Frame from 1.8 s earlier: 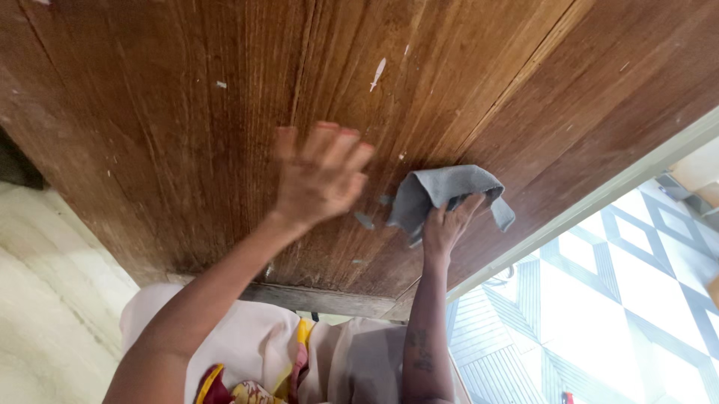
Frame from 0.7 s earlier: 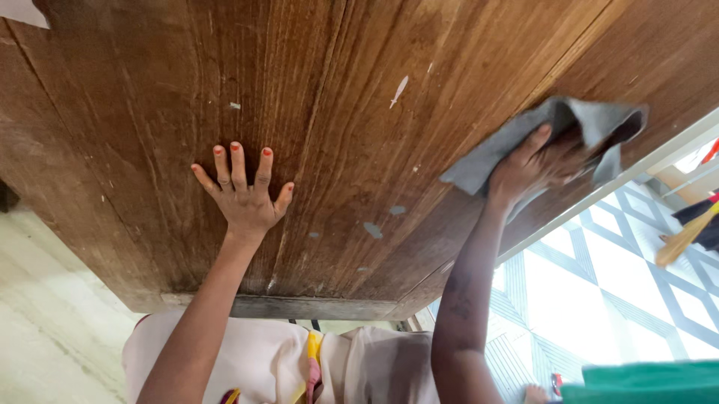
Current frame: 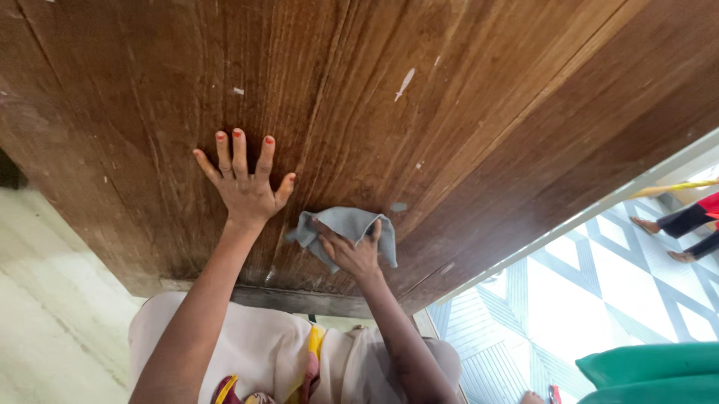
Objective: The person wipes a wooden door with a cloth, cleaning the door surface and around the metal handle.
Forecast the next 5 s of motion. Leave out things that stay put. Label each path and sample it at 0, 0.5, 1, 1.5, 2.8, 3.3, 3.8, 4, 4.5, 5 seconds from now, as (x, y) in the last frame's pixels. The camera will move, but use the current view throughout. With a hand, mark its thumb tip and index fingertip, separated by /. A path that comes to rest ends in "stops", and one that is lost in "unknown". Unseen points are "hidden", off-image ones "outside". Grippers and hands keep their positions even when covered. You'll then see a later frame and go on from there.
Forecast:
grey cleaning cloth: (346, 236) (424, 219) (383, 220) (398, 224) (316, 237) (420, 218) (388, 228) (440, 217) (334, 232) (417, 203)
left hand: (290, 173)/(268, 139) (288, 174)/(267, 141) (289, 175)/(267, 141) (290, 176)/(270, 143) (287, 181)/(269, 148) (289, 181)/(272, 149) (288, 178)/(271, 147) (288, 180)/(271, 148) (289, 181)/(272, 149) (288, 188)/(276, 158)
right hand: (328, 243)/(324, 221) (405, 215)/(404, 224) (359, 223)/(366, 205) (380, 217)/(394, 198) (308, 250)/(303, 237) (412, 205)/(444, 193) (367, 239)/(368, 212) (425, 205)/(457, 189) (322, 239)/(317, 221) (398, 192)/(446, 178)

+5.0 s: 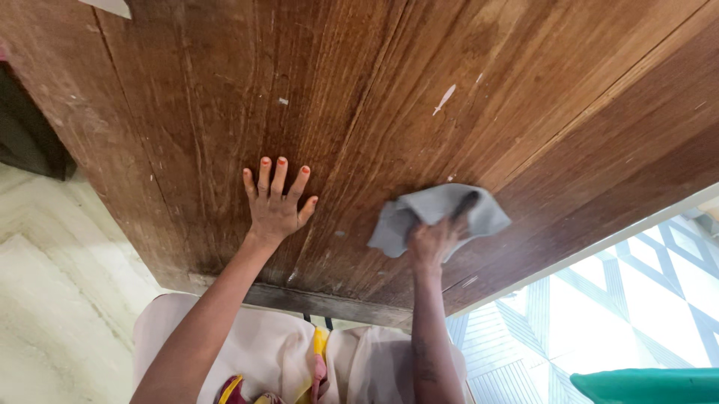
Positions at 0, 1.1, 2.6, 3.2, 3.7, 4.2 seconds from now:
grey cleaning cloth: (439, 220) (377, 225) (376, 230) (405, 226) (384, 220) (381, 196)
left hand: (316, 196)/(307, 167) (313, 197)/(303, 168) (318, 202)/(303, 170) (320, 202)/(304, 169) (371, 279)/(373, 270) (407, 215)/(400, 190)
right hand: (421, 208)/(470, 198) (360, 226)/(366, 205) (360, 232)/(365, 214) (387, 223)/(402, 205) (373, 220)/(375, 202) (460, 213)/(484, 194)

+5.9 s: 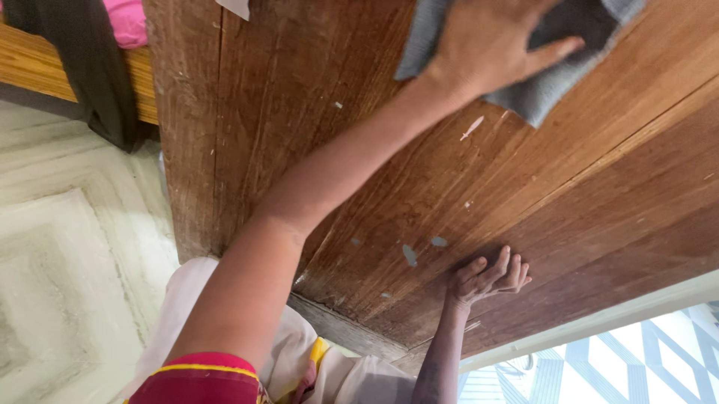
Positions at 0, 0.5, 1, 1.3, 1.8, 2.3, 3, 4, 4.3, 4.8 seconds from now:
grey cleaning cloth: hidden hidden (418, 39) (376, 56) (355, 57) (314, 63) (268, 61) (213, 106) (295, 104) (439, 75)

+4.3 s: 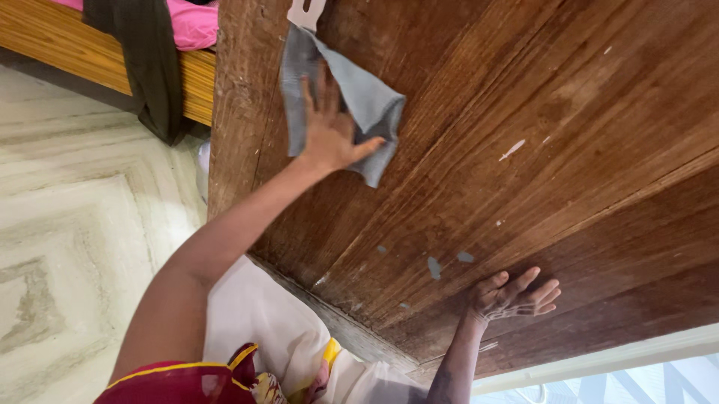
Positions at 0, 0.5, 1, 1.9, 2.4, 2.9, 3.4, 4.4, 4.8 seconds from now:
grey cleaning cloth: (339, 109) (484, 93) (477, 212) (476, 233) (565, 185) (456, 263) (438, 265) (466, 260) (469, 268)
left hand: (382, 141)/(358, 103) (510, 148)/(512, 91) (483, 244)/(511, 223) (393, 192)/(395, 160) stops
right hand: (508, 274)/(538, 268) (510, 273)/(540, 265) (472, 250)/(481, 241) (450, 224)/(481, 200) (527, 156)/(591, 137) (434, 246)/(456, 230) (421, 251)/(436, 238) (453, 244)/(475, 227) (449, 252)/(472, 237)

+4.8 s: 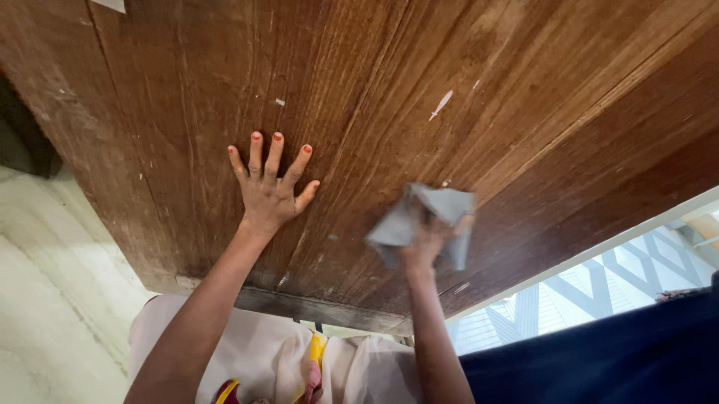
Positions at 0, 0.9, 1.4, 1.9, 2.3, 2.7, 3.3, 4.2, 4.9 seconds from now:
grey cleaning cloth: (425, 227) (432, 219) (429, 227) (518, 211) (576, 72) outside outside (229, 13) (294, 57)
right hand: (400, 216)/(418, 196) (416, 209)/(447, 186) (411, 213)/(444, 199) (511, 184)/(574, 193) (577, 56)/(653, 31) outside outside (155, 24)/outside (228, 62)/outside

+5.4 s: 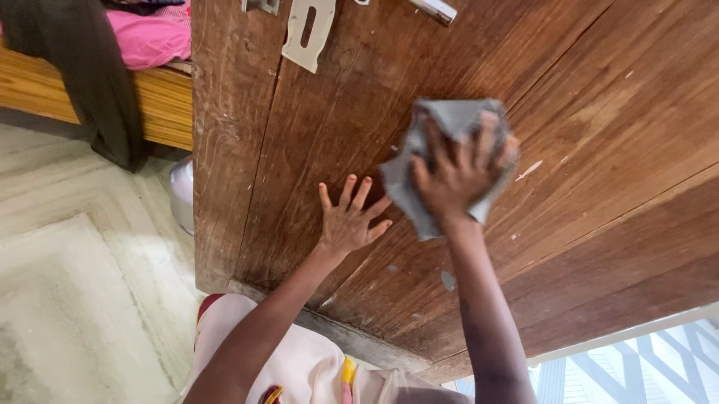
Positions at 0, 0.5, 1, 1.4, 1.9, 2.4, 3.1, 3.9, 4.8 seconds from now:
grey cleaning cloth: (447, 164) (487, 252) (454, 280) (454, 269) (444, 253) (329, 168) (414, 145) (490, 224) (440, 226)
left hand: (390, 225)/(391, 195) (393, 221)/(392, 193) (397, 233)/(398, 216) (430, 313)/(436, 306) (447, 263)/(446, 237) (380, 185)/(346, 134) (432, 178)/(438, 146) (506, 254)/(534, 224) (424, 239)/(438, 214)
right hand: (418, 153)/(443, 118) (446, 231)/(501, 218) (433, 264)/(455, 251) (438, 262)/(458, 245) (471, 267)/(481, 263) (472, 270)/(491, 257) (478, 273)/(496, 259) (497, 274)/(520, 263) (441, 229)/(443, 221)

